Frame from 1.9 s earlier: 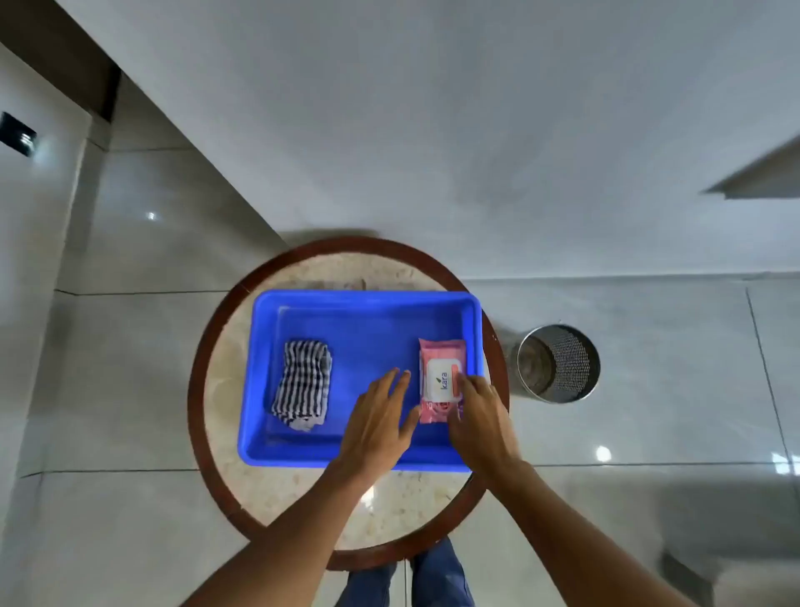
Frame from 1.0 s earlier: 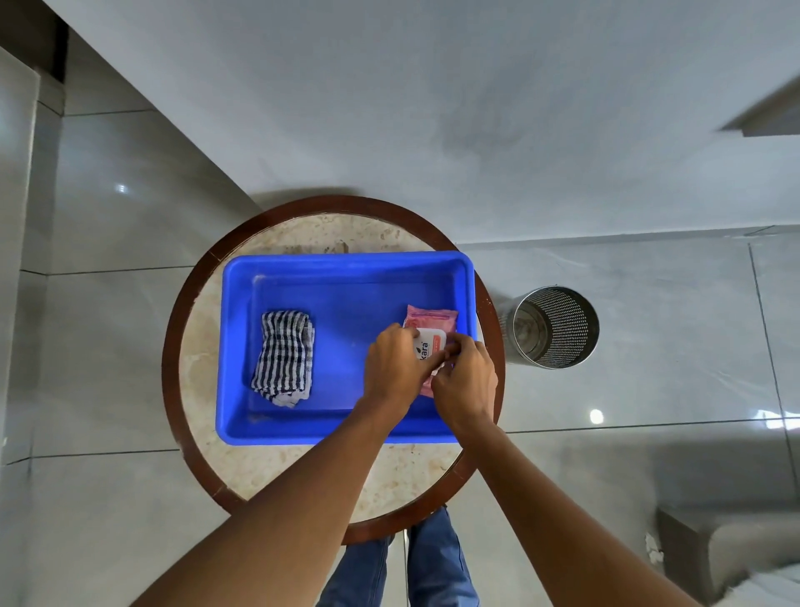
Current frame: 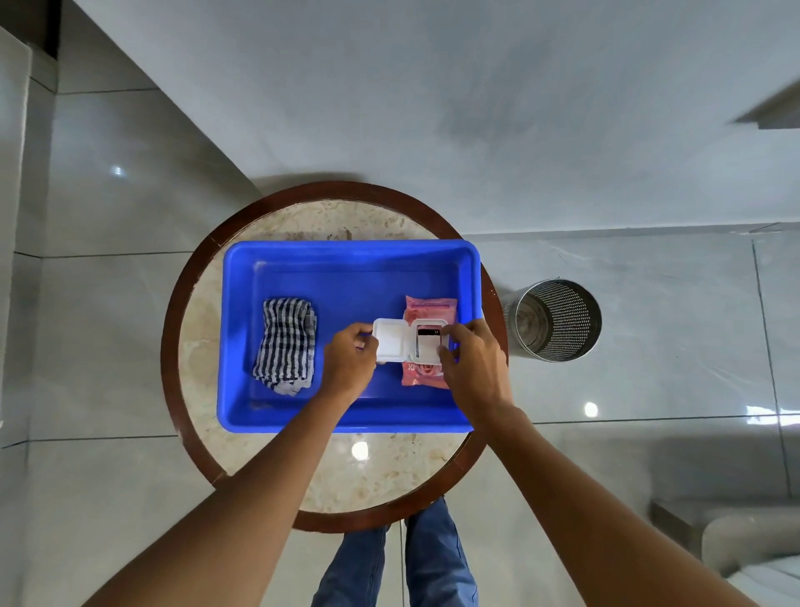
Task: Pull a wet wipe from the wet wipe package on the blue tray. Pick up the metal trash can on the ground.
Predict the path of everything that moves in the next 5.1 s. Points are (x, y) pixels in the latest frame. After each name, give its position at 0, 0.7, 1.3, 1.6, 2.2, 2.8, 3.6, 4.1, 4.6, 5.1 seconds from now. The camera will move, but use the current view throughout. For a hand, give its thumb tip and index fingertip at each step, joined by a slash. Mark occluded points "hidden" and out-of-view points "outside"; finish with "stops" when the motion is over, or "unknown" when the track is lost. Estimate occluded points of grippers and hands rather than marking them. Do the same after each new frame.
pink wet wipe package: (429, 342) (431, 341) (434, 346) (432, 346) (432, 348) (433, 352) (436, 360) (431, 354) (435, 348) (441, 348)
white wet wipe: hidden hidden hidden hidden (435, 350) (437, 344) (467, 338) (505, 386) (592, 434) (662, 421)
left hand: (369, 340)/(374, 334) (414, 347)/(413, 348) (435, 369)/(415, 344) (423, 366)/(418, 365) (422, 365)/(419, 361) (430, 371)/(422, 362) (452, 339)/(449, 332) (386, 349)/(386, 343) (457, 374)/(446, 348) (568, 380)/(571, 367)
right hand: (444, 341)/(449, 324) (430, 363)/(438, 353) (446, 333)/(445, 334) (437, 344)/(439, 333) (445, 342)/(450, 336) (456, 338)/(462, 338) (460, 349)/(480, 331) (509, 386)/(506, 380) (597, 433)/(587, 431) (668, 424)/(656, 417)

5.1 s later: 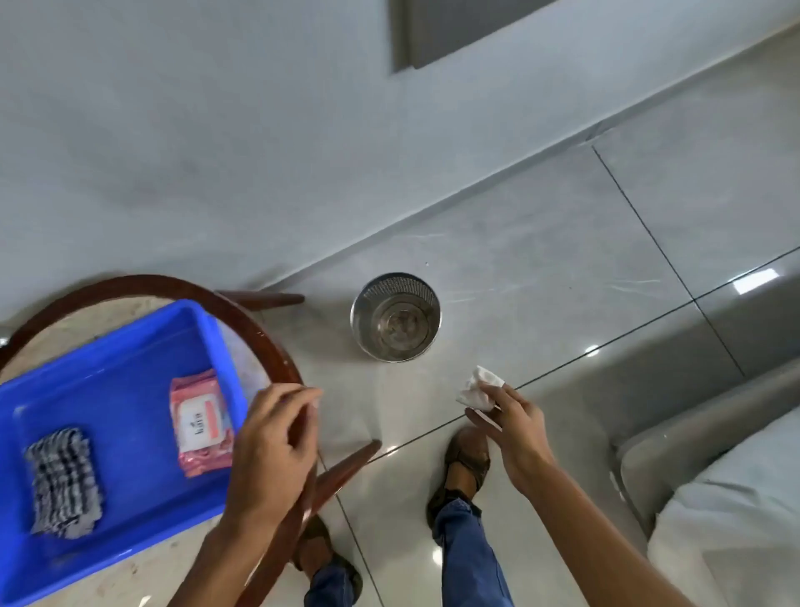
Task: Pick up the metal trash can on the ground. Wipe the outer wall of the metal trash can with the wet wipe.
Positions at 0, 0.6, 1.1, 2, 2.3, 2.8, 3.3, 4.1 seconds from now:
white wet wipe: (480, 389) (523, 387) (498, 375) (433, 285) (427, 295) (464, 314) (417, 270) (447, 279)
perforated metal trash can: (396, 318) (397, 317) (396, 310) (402, 303) (410, 305) (399, 304) (404, 258) (401, 306)
left hand: (308, 406)/(312, 389) (431, 346)/(423, 350) (421, 340)/(420, 339) (395, 289)/(396, 280) (399, 289)/(409, 271) (416, 298)/(423, 281) (385, 280)/(393, 266) (398, 306)/(404, 300)
right hand: (484, 391)/(476, 386) (530, 385)/(519, 381) (503, 373)/(492, 371) (436, 288)/(437, 276) (403, 319)/(409, 280) (474, 311)/(455, 312) (388, 305)/(412, 257) (431, 291)/(437, 258)

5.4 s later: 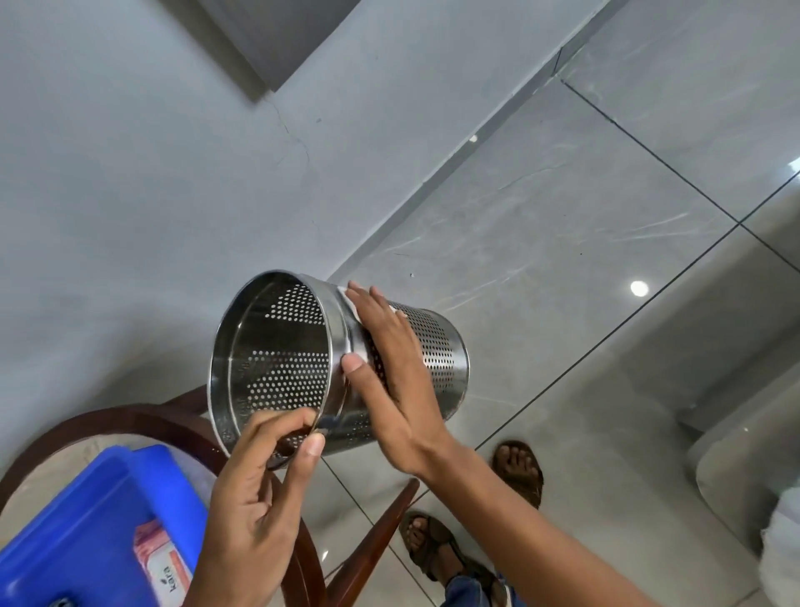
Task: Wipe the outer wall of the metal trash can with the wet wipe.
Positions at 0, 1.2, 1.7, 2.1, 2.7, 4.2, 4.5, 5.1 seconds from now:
white wet wipe: (370, 304) (368, 378) (426, 336) (387, 362) (385, 330) (417, 347) (410, 362) (341, 356)
perforated metal trash can: (338, 369) (352, 399) (343, 397) (343, 408) (298, 414) (312, 463) (305, 458) (331, 399)
left hand: (316, 449)/(324, 417) (354, 444)/(352, 427) (379, 441)/(375, 452) (358, 398)/(360, 414) (342, 429)/(347, 429) (365, 475)/(361, 504) (359, 462)/(339, 500) (334, 414)/(322, 387)
right hand: (353, 348)/(355, 289) (364, 423)/(356, 364) (423, 350)/(426, 325) (373, 406)/(370, 347) (391, 351)/(387, 314) (427, 343)/(411, 342) (396, 379)/(381, 348) (340, 386)/(328, 334)

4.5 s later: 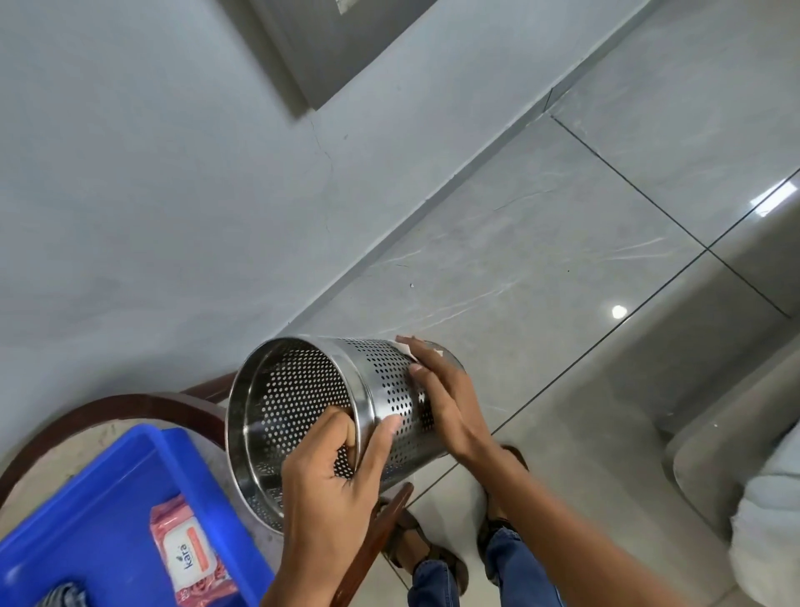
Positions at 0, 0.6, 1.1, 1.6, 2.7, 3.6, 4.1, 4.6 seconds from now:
white wet wipe: (425, 349) (370, 336) (382, 310) (434, 329) (467, 318) (447, 319) (413, 312) (456, 340)
perforated metal trash can: (341, 419) (364, 372) (324, 394) (352, 396) (364, 338) (345, 376) (353, 388) (358, 387)
left hand: (388, 425)/(372, 455) (365, 385)/(357, 359) (397, 401)/(389, 423) (409, 450)/(391, 452) (381, 424)/(390, 410) (424, 399)/(433, 404) (402, 429)/(399, 454) (400, 432)/(390, 457)
right hand: (414, 362)/(398, 338) (370, 361)/(358, 317) (401, 308)/(372, 304) (438, 331)/(427, 331) (465, 315)/(454, 318) (425, 329)/(412, 301) (428, 312)/(404, 311) (457, 343)/(450, 341)

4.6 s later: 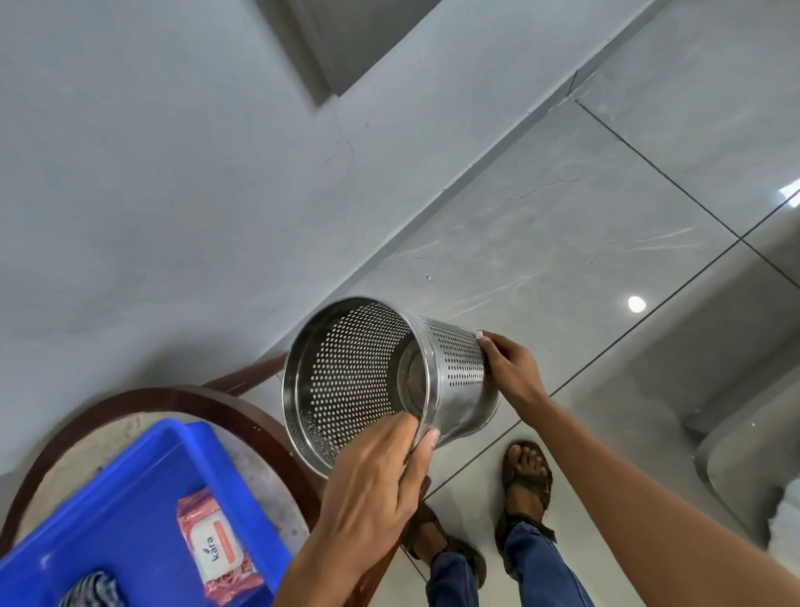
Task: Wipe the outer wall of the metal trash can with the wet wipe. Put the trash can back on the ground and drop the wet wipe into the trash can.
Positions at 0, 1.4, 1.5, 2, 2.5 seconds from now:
white wet wipe: (480, 335) (431, 337) (423, 338) (391, 356) (354, 326)
perforated metal trash can: (385, 384) (381, 337) stops
left hand: (431, 432)/(421, 458) (403, 382)/(401, 370) (400, 369)/(393, 359) (384, 364)/(384, 357) (356, 390)/(358, 391)
right hand: (481, 339)/(473, 336) (437, 334)/(427, 326) (428, 335)/(419, 330) (398, 353)/(401, 341) (363, 323)/(369, 307)

